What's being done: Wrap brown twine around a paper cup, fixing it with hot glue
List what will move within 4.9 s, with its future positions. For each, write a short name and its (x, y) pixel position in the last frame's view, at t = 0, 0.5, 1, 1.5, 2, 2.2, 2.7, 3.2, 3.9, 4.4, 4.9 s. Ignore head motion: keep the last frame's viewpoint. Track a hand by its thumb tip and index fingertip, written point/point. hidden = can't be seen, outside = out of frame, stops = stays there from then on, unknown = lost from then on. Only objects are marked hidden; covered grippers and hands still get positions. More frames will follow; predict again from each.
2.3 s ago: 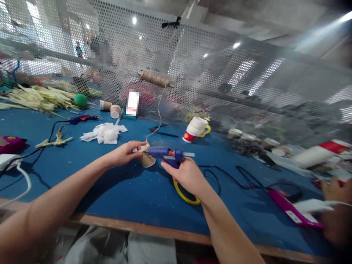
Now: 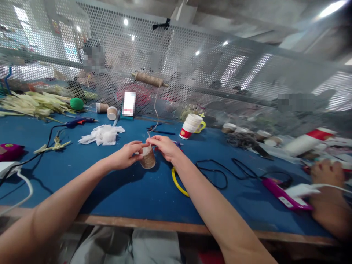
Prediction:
twine-wrapped paper cup: (147, 158) (149, 159) (150, 160) (151, 159) (152, 159) (152, 158) (149, 160) (151, 160) (148, 159) (155, 166) (153, 161)
left hand: (142, 156)/(144, 158) (145, 154)/(141, 157) (144, 154)/(140, 157) (145, 154)/(141, 157) (146, 155)/(143, 157) (147, 161)/(147, 158) (150, 159)/(149, 158) (149, 159)/(148, 158) (147, 156)/(146, 157) (149, 162)/(147, 165) (148, 159)/(145, 161)
right hand: (147, 138)/(148, 142) (157, 138)/(158, 141) (156, 141)/(157, 145) (154, 142)/(155, 147) (155, 142)/(154, 147) (157, 141)/(156, 146) (152, 145)/(153, 148) (153, 144)/(153, 147) (150, 147)/(150, 150) (146, 144)/(145, 144) (176, 147)/(178, 148)

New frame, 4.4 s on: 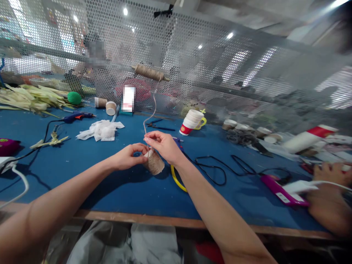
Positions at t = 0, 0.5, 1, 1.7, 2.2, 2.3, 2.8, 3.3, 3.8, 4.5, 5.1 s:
twine-wrapped paper cup: (155, 162) (152, 157) (148, 153) stops
blue hot glue gun: (178, 142) (174, 141) (178, 132) (169, 149) (170, 150) (170, 150) (170, 150) (171, 150) (172, 150) (172, 149) (170, 152)
left hand: (148, 159)/(146, 161) (147, 155)/(144, 157) (143, 150)/(141, 153) stops
right hand: (145, 140)/(144, 140) (176, 143)/(178, 144) (172, 141)/(173, 140) (163, 154)/(166, 163) (163, 155)/(168, 163) (162, 156)/(167, 164) (163, 156)/(167, 164) (163, 156)/(167, 164) (164, 156)/(167, 163) (164, 155)/(167, 163) (163, 158)/(168, 166)

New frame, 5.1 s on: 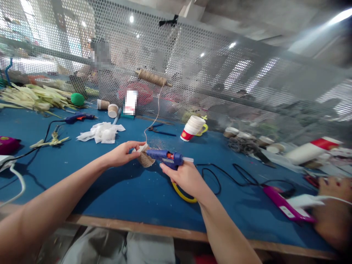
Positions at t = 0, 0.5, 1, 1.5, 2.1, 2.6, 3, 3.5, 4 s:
blue hot glue gun: (170, 158) (174, 153) (171, 157) (174, 155) (175, 152) (175, 142) (176, 148) stops
left hand: (141, 154)/(138, 155) (141, 153)/(141, 155) (142, 153)/(139, 155) (141, 154)/(140, 156) (141, 154)/(143, 153) (140, 154)/(139, 156) (140, 155)/(140, 156) (142, 154)/(145, 153) (144, 156)/(147, 156)
right hand: (163, 164)/(168, 173) (166, 159)/(168, 168) (163, 163)/(166, 171) (165, 161)/(168, 168) (165, 157)/(169, 166) (172, 142)/(174, 149) (166, 138)/(170, 144) (153, 135)/(154, 139) (160, 139)/(161, 144)

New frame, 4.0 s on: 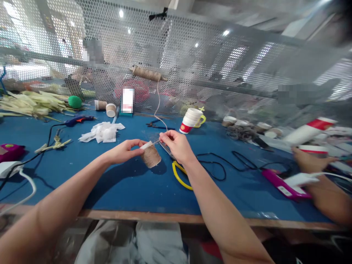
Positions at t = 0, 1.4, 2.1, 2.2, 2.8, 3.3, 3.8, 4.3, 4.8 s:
left hand: (145, 151)/(149, 151) (146, 152)/(146, 155) (147, 151)/(148, 153) (146, 151)/(147, 154) (147, 159)/(152, 153) (150, 155)/(153, 151) (151, 157)/(155, 154) (146, 152)/(146, 155) (144, 151)/(142, 154)
right hand: (159, 133)/(161, 138) (156, 139)/(158, 145) (156, 138)/(157, 145) (156, 138)/(157, 145) (156, 139)/(157, 144) (153, 141)/(154, 145) (151, 142)/(152, 144) (159, 135)/(158, 137) (173, 143)/(174, 144)

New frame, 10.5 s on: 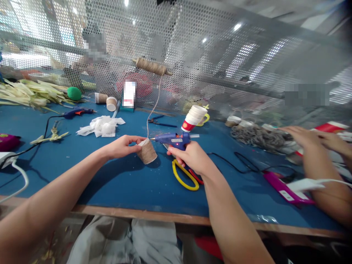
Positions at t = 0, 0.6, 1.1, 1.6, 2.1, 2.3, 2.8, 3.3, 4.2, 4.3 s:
right hand: (168, 148)/(171, 155) (169, 149)/(170, 155) (167, 151)/(169, 157) (168, 149)/(172, 156) (169, 150)/(171, 155) (168, 151)/(171, 157) (169, 151)/(172, 157) (168, 149)/(172, 156) (176, 136)/(180, 141) (173, 133)/(177, 137)

